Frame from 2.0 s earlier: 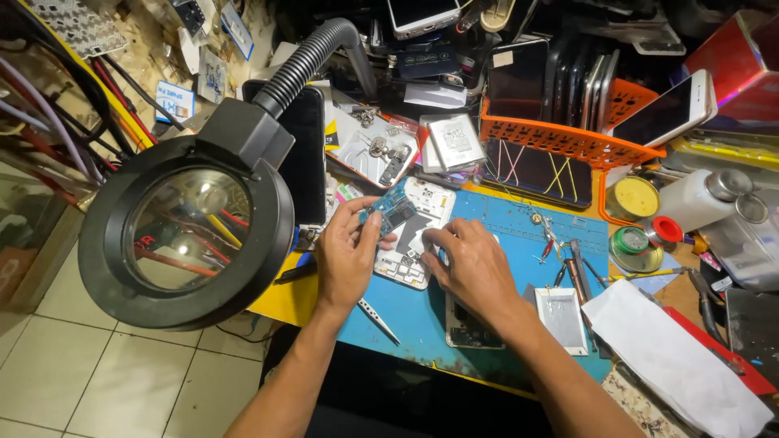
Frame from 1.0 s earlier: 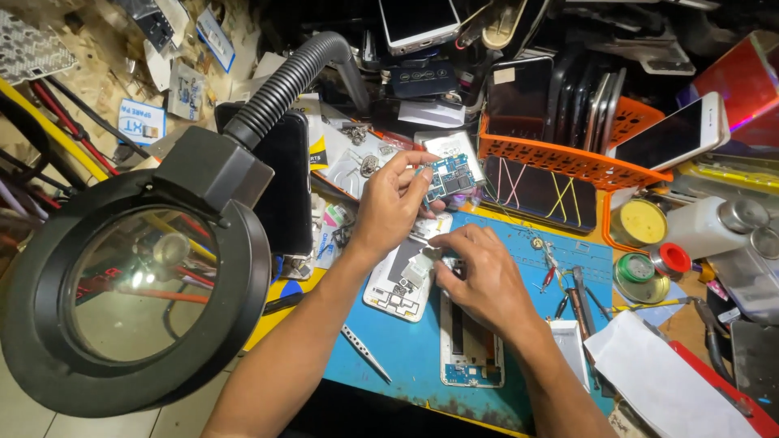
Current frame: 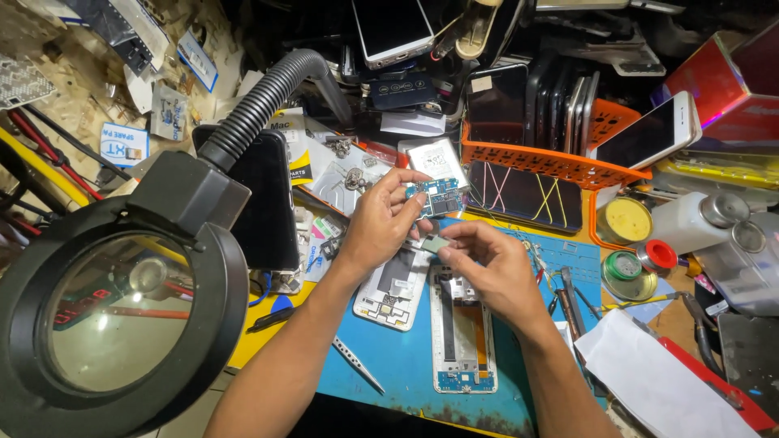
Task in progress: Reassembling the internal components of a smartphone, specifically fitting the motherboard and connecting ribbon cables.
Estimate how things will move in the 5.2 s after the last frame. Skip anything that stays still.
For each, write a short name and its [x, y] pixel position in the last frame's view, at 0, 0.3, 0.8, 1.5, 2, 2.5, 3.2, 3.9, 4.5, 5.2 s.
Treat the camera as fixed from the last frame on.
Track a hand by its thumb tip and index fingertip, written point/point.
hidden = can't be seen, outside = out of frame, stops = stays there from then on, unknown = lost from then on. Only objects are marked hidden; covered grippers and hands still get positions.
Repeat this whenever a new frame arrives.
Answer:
blue phone motherboard: [437, 197] [450, 214] [456, 221] [455, 223] [456, 229] [454, 228] [449, 226] [451, 231] [423, 196] [438, 203]
silver metal shield cover: [435, 243] [477, 223] [464, 228] [462, 229] [464, 235] [463, 234] [459, 231] [459, 236] [434, 198] [446, 198]
dark shield cover with white label: hidden hidden hidden hidden hidden hidden hidden hidden [419, 274] [443, 241]
left hand: [422, 198]/[428, 180] [431, 211]/[445, 193] [450, 225]/[460, 201] [451, 226]/[454, 203] [454, 232]/[457, 211] [456, 233]/[458, 219] [455, 232]/[461, 204] [459, 240]/[468, 208] [422, 196]/[429, 184] [413, 198]/[427, 184]
right hand: [442, 255]/[442, 232] [483, 226]/[490, 202] [475, 229]/[485, 210] [469, 230]/[484, 213] [474, 226]/[474, 221] [475, 227]/[474, 221] [459, 245]/[468, 222] [470, 226]/[471, 222] [417, 287]/[420, 269] [459, 245]/[451, 241]

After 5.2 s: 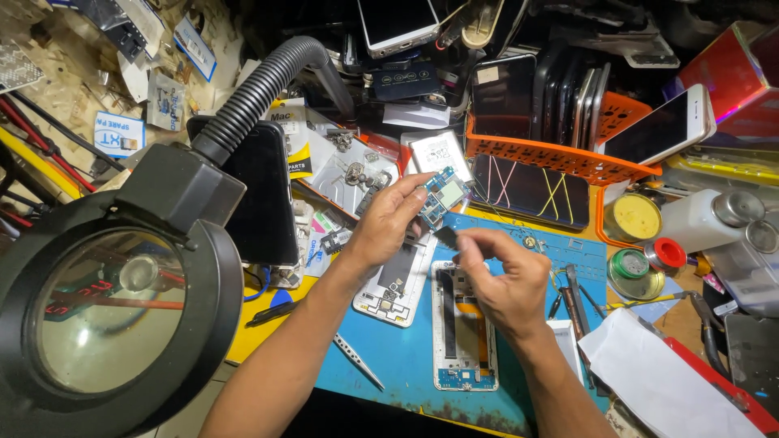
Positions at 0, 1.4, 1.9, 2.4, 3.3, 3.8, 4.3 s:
blue phone motherboard: [442, 198] [461, 202] [461, 201] [460, 201] [466, 210] [466, 211] [471, 207]
silver metal shield cover: [450, 193] [471, 197] [471, 197] [468, 195] [475, 209] [473, 211] [481, 203]
dark shield cover with white label: [447, 237] [456, 218] [456, 217] [456, 219] [458, 224] [459, 227] [466, 220]
left hand: [417, 193]/[431, 179] [441, 208]/[454, 187] [449, 219]/[456, 187] [450, 217]/[455, 186] [458, 222]/[463, 212] [460, 219]/[458, 231] [460, 221]/[448, 240]
right hand: [464, 242]/[455, 238] [460, 232]/[464, 225] [458, 232]/[460, 224] [470, 230]/[476, 212] [466, 227]/[473, 227] [464, 228]/[466, 231] [464, 232]/[466, 236]

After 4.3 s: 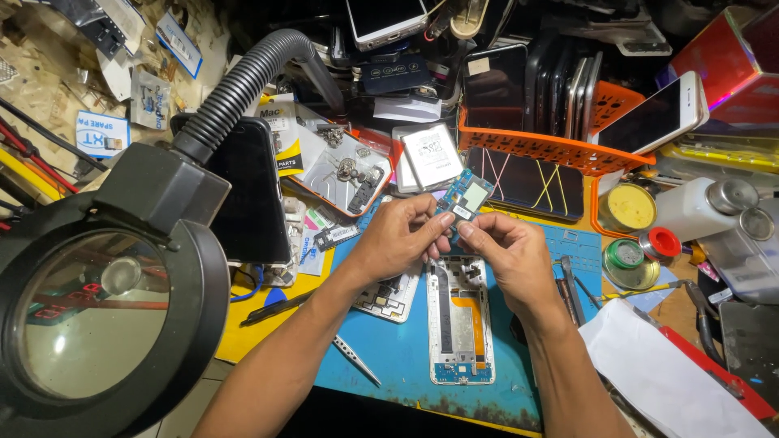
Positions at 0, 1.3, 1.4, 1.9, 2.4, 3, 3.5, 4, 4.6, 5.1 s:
blue phone motherboard: [464, 201] [467, 224] [470, 227] [465, 211] [453, 207] [372, 232] [389, 220] [459, 210] [453, 228] [449, 226]
silver metal shield cover: [473, 196] [479, 229] [480, 232] [479, 215] [462, 213] [381, 238] [398, 225] [466, 216] [462, 234] hidden
dark shield cover with white label: [459, 214] [462, 235] [465, 239] [458, 222] [440, 217] [364, 245] [380, 230] [447, 214] hidden hidden
small black camera module: hidden hidden hidden hidden hidden hidden hidden [502, 203] [481, 212] [471, 218]
left hand: [452, 215]/[441, 235] [453, 233]/[446, 244] [457, 237]/[451, 248] [456, 226]/[453, 230] [447, 212]/[450, 211] [363, 242]/[368, 232] [381, 233]/[385, 222] [447, 212]/[453, 195] [446, 230]/[456, 208] [448, 226]/[453, 209]
right hand: [458, 225]/[460, 230] [485, 209]/[485, 209] [483, 210]/[485, 214] [480, 212]/[482, 212] [470, 217]/[465, 215] [396, 291]/[382, 279] [404, 275]/[403, 268] [501, 211]/[508, 187] [479, 221]/[489, 198] [464, 233]/[453, 232]

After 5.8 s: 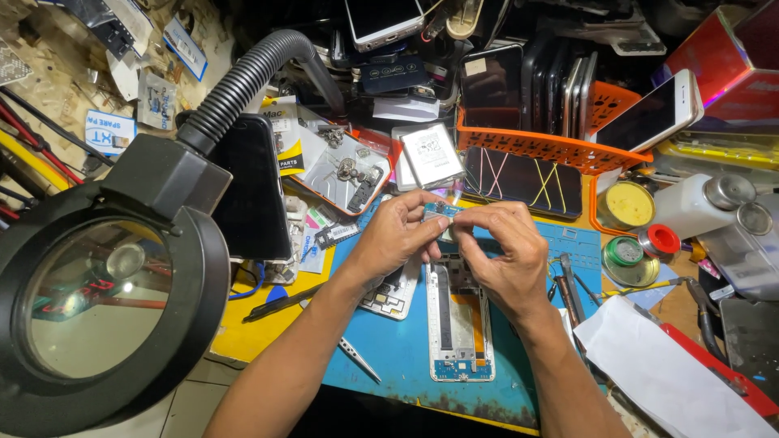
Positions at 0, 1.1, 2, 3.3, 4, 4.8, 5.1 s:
blue phone motherboard: [446, 221] [450, 226] [449, 224] [449, 226] [430, 202] stops
silver metal shield cover: hidden [453, 234] [451, 232] hidden [435, 209] stops
left hand: [446, 223]/[448, 205] [449, 224]/[453, 210] [449, 222]/[454, 208] [452, 226]/[455, 220] [423, 197]/[427, 191] [419, 196]/[424, 181] [416, 194]/[422, 178]
right hand: [457, 227]/[450, 222] [459, 227]/[472, 203] [461, 226]/[474, 215] [457, 224]/[469, 214] [449, 234]/[457, 229] [398, 286]/[394, 280] [437, 244]/[427, 238]

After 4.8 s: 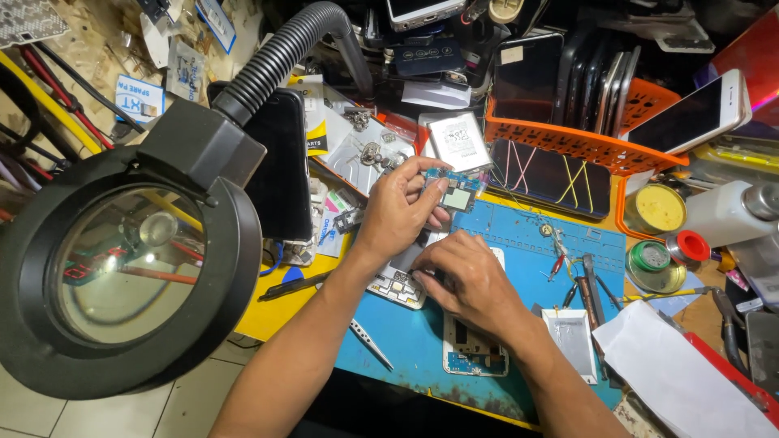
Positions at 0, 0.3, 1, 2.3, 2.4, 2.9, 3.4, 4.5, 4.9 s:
blue phone motherboard: [452, 191] [450, 190] [471, 200] [464, 210] [464, 210] [470, 211] [473, 219] [466, 205] [467, 203]
silver metal shield cover: [456, 198] [455, 196] [477, 207] [469, 221] [469, 220] [474, 218] hidden hidden hidden
tiny component with gold flex connector: hidden [451, 228] [500, 199] [494, 207] [494, 206] [500, 201] [509, 198] [484, 214] [483, 209]
left hand: [445, 184]/[451, 169] [443, 182]/[449, 166] [461, 197]/[465, 168] [472, 219]/[474, 172] [473, 219]/[474, 170] [485, 238]/[478, 186] [465, 197]/[492, 209] [469, 199]/[477, 203] [468, 195]/[475, 206]
right hand: [416, 274]/[413, 269] [460, 234]/[450, 228] [509, 210]/[510, 195] [491, 213]/[495, 200] [494, 211]/[497, 196] [508, 206]/[511, 194] [518, 201]/[520, 188] [484, 214]/[491, 200] [482, 216]/[487, 206]

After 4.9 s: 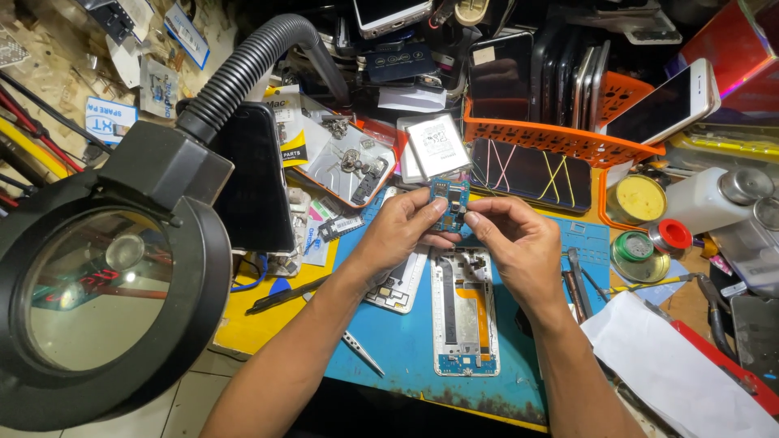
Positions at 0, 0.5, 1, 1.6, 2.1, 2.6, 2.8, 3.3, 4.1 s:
silver metal shield cover: hidden hidden [454, 216] [449, 214] [436, 202] [435, 205] [435, 206] [433, 208] [440, 212]
tiny component with gold flex connector: [464, 211] [466, 212] [481, 199] [468, 206] [462, 211] [455, 211] [454, 212] [452, 213] hidden
left hand: [448, 197]/[457, 208] [454, 201]/[457, 200] [436, 207]/[466, 189] [445, 199]/[454, 196] [448, 210]/[447, 193] [453, 217]/[449, 193] stops
right hand: [464, 217]/[468, 207] [467, 211]/[472, 201] [493, 203]/[492, 194] [474, 210]/[478, 198] [469, 217]/[470, 205] [465, 214]/[460, 207] [464, 215]/[458, 209] [463, 218]/[458, 212] [460, 226]/[465, 218]

